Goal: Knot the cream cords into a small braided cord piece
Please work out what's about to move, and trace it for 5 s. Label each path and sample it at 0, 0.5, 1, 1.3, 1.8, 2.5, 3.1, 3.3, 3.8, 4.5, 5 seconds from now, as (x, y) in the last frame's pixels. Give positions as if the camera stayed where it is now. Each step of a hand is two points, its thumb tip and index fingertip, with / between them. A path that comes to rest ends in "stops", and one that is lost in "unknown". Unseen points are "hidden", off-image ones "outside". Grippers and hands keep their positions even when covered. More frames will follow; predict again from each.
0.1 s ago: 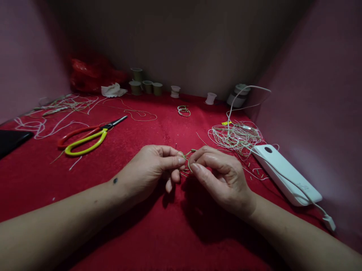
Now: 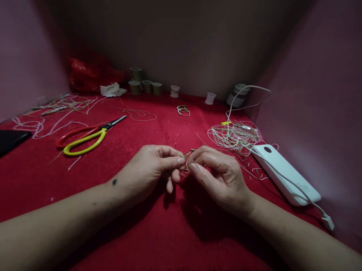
left hand: (188, 159)/(184, 167) (187, 160)/(184, 168) (188, 161)/(185, 171) (190, 161)/(187, 173) (189, 163)/(186, 171) (181, 149)/(177, 157) (182, 151)/(177, 160) (181, 151)/(177, 160) (183, 151)/(176, 162) (184, 154)/(178, 164) (185, 161)/(184, 168)
right hand: (190, 164)/(193, 179) (193, 159)/(190, 172) (194, 157)/(190, 167) (192, 159)/(192, 168) (192, 154)/(197, 160) (188, 179)/(184, 160) (187, 171)/(182, 176) (189, 169)/(180, 170) (200, 152)/(194, 155) (198, 152)/(196, 163) (191, 164)/(197, 176)

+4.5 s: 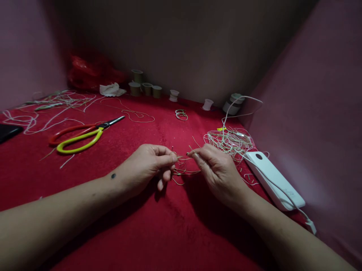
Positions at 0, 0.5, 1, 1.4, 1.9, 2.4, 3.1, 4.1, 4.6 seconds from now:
cream braided cord piece: (180, 164) (182, 167) (182, 168) (183, 170) (182, 170) (181, 168) (181, 169) (182, 172) (184, 172)
left hand: (181, 158)/(175, 166) (181, 164)/(179, 171) (181, 165)/(180, 171) (183, 168)/(183, 174) (183, 169)/(182, 177) (183, 172)/(180, 181) (183, 174)/(181, 184) (179, 180)/(180, 189) (184, 177)/(182, 186)
right hand: (194, 155)/(192, 166) (187, 167)/(192, 179) (187, 171)/(190, 182) (185, 171)/(186, 178) (185, 171)/(184, 174) (186, 167)/(184, 171) (184, 170)/(187, 175) (184, 174)/(187, 179) (189, 168)/(188, 170)

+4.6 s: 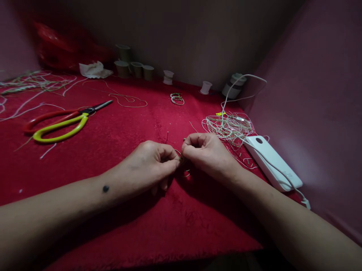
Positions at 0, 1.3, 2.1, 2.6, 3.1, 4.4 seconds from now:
left hand: (180, 163)/(179, 172) (180, 159)/(176, 165) (181, 156)/(176, 163) (180, 154)/(175, 162) (179, 154)/(175, 160) (181, 152)/(176, 164)
right hand: (185, 154)/(184, 156) (190, 164)/(184, 168) (190, 158)/(189, 160) (190, 155)/(190, 159) (188, 163)/(187, 168) (182, 154)/(181, 154)

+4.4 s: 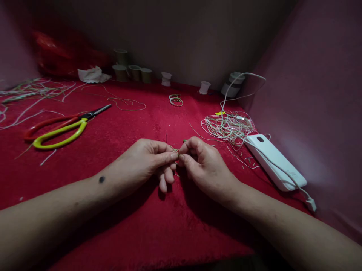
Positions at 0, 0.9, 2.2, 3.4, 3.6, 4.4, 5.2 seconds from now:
cream braided cord piece: (178, 156) (176, 155) (176, 152) (178, 152) (178, 151) (177, 151) (176, 148)
left hand: (180, 154)/(175, 166) (179, 154)/(176, 163) (173, 145)/(172, 156) (178, 148)/(175, 160) (179, 149)/(174, 162) (177, 148)/(174, 161) (171, 143)/(171, 154)

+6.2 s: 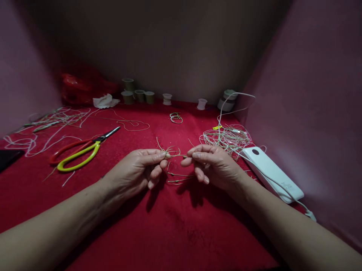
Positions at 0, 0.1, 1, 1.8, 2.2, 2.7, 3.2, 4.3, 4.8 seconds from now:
cream braided cord piece: (171, 157) (172, 156) (177, 162) (178, 165) (179, 167) (179, 174) (181, 175) stops
left hand: (168, 156)/(168, 163) (167, 156)/(167, 163) (175, 158)/(171, 171) (177, 162)/(172, 175) (178, 165)/(173, 178) (178, 174)/(175, 184) (182, 178)/(175, 188) stops
right hand: (194, 156)/(191, 154) (192, 154)/(188, 155) (183, 170)/(179, 164) (191, 148)/(184, 152) (191, 147)/(188, 151) (174, 157)/(175, 161) (179, 151)/(178, 153) (199, 135)/(201, 140) (194, 143)/(193, 147)

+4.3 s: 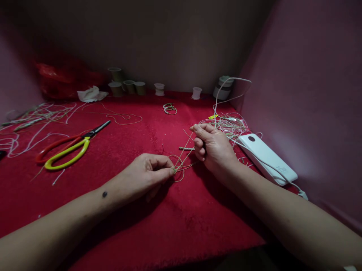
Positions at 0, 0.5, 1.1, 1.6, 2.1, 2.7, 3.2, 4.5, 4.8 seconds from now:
cream braided cord piece: (178, 167) (178, 166) (178, 165) (178, 165) (173, 160) (172, 162) (172, 161) (176, 164) (177, 166)
left hand: (178, 171)/(173, 181) (177, 170)/(173, 178) (176, 169)/(172, 175) (175, 167)/(172, 174) (173, 159)/(168, 167) (173, 160)/(169, 168) (173, 158)/(167, 169) (177, 164)/(174, 174) (179, 166)/(174, 175)
right hand: (192, 125)/(195, 129) (187, 132)/(187, 137) (198, 126)/(196, 135) (201, 124)/(198, 127) (183, 156)/(181, 158) (182, 157)/(179, 160) (180, 158)/(174, 161) (184, 153)/(176, 154) (180, 158)/(174, 160)

